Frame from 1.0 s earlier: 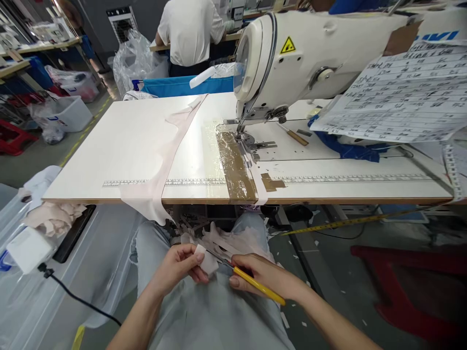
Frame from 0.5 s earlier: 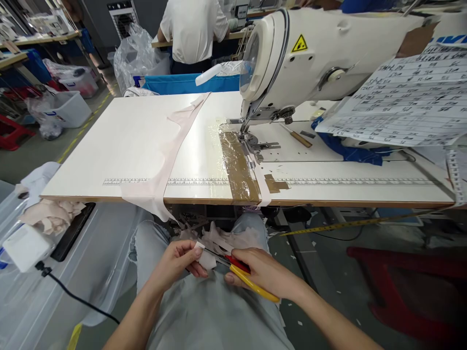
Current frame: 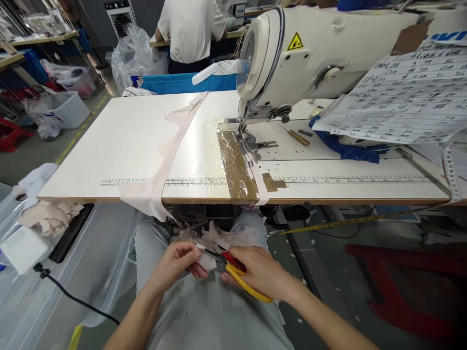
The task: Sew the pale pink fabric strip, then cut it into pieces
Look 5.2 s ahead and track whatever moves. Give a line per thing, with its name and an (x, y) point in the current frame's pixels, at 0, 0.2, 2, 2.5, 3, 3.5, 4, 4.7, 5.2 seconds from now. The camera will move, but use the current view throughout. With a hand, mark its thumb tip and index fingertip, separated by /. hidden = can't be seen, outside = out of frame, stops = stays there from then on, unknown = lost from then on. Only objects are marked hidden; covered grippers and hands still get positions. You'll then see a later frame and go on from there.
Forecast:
scissors with yellow and red handles: (232, 264) (231, 264) hidden hidden (342, 320) (239, 259) (241, 263) (237, 263) (235, 262)
pale pink fabric piece: (207, 260) (206, 260) hidden (256, 268) (209, 242) (219, 270) (213, 261) (213, 264) (213, 266)

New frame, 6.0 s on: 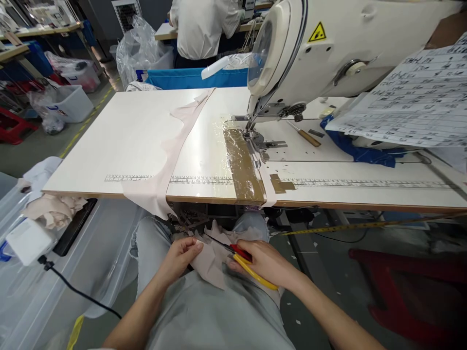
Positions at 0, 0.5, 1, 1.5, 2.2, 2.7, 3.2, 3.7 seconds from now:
scissors with yellow and red handles: (239, 256) (266, 270) (232, 272) (230, 276) (225, 272) (220, 273) (218, 273) (216, 271)
long pale pink fabric strip: (169, 160) (167, 165) (175, 165) (183, 163) (194, 162) stops
pale pink fabric piece: (209, 262) (237, 252) stops
left hand: (203, 242)/(204, 253) (181, 216)/(181, 217) (197, 237)/(190, 245) (202, 241)/(190, 248) (210, 245)/(197, 253) (206, 244)/(192, 250) (207, 242)/(195, 251) (210, 246)/(195, 254)
right hand: (229, 262)/(249, 262) (255, 270)/(271, 278) (223, 271)/(224, 292) (222, 278)/(230, 298) (214, 274)/(223, 286) (207, 274)/(222, 284) (205, 272)/(222, 282) (204, 270)/(217, 278)

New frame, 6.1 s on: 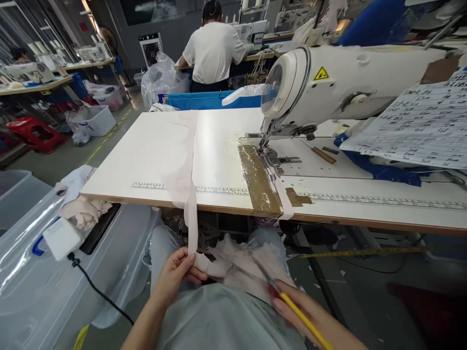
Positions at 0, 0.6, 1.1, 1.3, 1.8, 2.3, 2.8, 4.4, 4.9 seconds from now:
scissors with yellow and red handles: hidden (230, 272) (229, 272) (225, 272) (240, 275) (276, 274) (249, 277) (239, 277) (263, 280)
long pale pink fabric strip: (184, 180) (186, 185) (187, 185) (186, 186) (188, 183) (151, 188) (160, 183) (159, 184) (165, 166)
left hand: (197, 253)/(198, 260) (198, 263)/(200, 272) (197, 262)/(199, 273) (199, 263)/(199, 275) (185, 227)/(181, 217) (183, 255)/(183, 253) (214, 257)/(213, 267) (213, 260)/(210, 272) (191, 197)/(190, 192)

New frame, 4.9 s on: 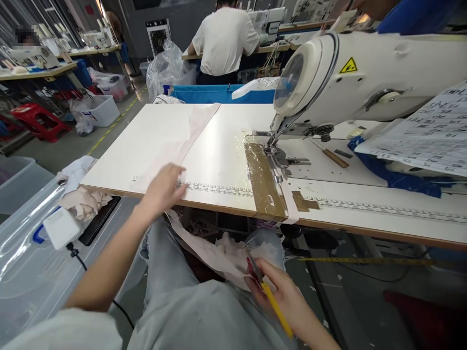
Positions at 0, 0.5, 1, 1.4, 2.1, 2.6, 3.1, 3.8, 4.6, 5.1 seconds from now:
scissors with yellow and red handles: (263, 284) (301, 304) (340, 325) (244, 293) (237, 286) (232, 283) (253, 293) (264, 293) (247, 283) (246, 283)
long pale pink fabric strip: (166, 160) (171, 182) (199, 183) (206, 188) (206, 189) (207, 187) (207, 188) (196, 182) stops
left hand: (193, 195)/(192, 190) (190, 143)/(188, 156) (201, 262)/(201, 268) (204, 266)/(204, 276) (206, 268)/(206, 279) (204, 267)/(203, 281) (202, 228)/(201, 231) (220, 263)/(219, 267) (216, 260)/(214, 272) (215, 260)/(214, 273)

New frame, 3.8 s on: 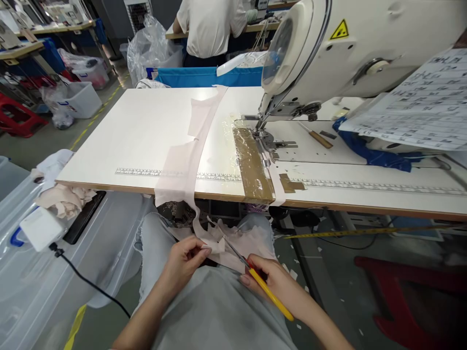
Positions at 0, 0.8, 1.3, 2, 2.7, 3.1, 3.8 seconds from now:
scissors with yellow and red handles: (252, 271) (237, 264) (236, 264) (235, 256) (272, 277) (297, 291) (226, 260)
left hand: (210, 249)/(210, 253) (206, 246)/(205, 258) (206, 247)/(205, 259) (222, 237)/(219, 240) (187, 158)/(187, 166) (201, 250)/(201, 256) (194, 252)/(196, 261)
right hand: (239, 272)/(258, 278) (225, 273)/(246, 269) (224, 271)/(246, 269) (227, 256)/(239, 260) unknown

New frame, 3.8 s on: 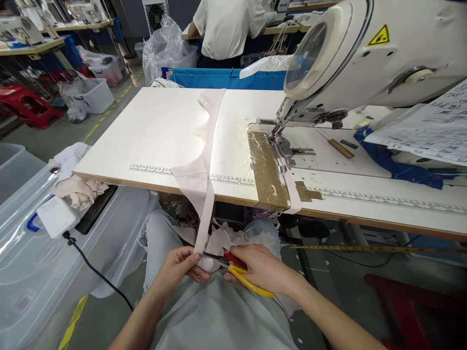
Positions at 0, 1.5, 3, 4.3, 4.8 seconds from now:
scissors with yellow and red handles: (234, 264) (277, 276) (240, 270) (266, 269) (287, 283)
long pale pink fabric strip: (198, 177) (191, 174) (186, 167) (187, 158) (185, 177)
left hand: (203, 253)/(203, 263) (180, 225)/(178, 230) (211, 252)/(210, 263) (215, 190)/(211, 182) (195, 149)/(195, 159)
right hand: (224, 273)/(242, 270) (259, 273)/(281, 282) (228, 278)/(252, 274) (252, 264)/(260, 268) unknown

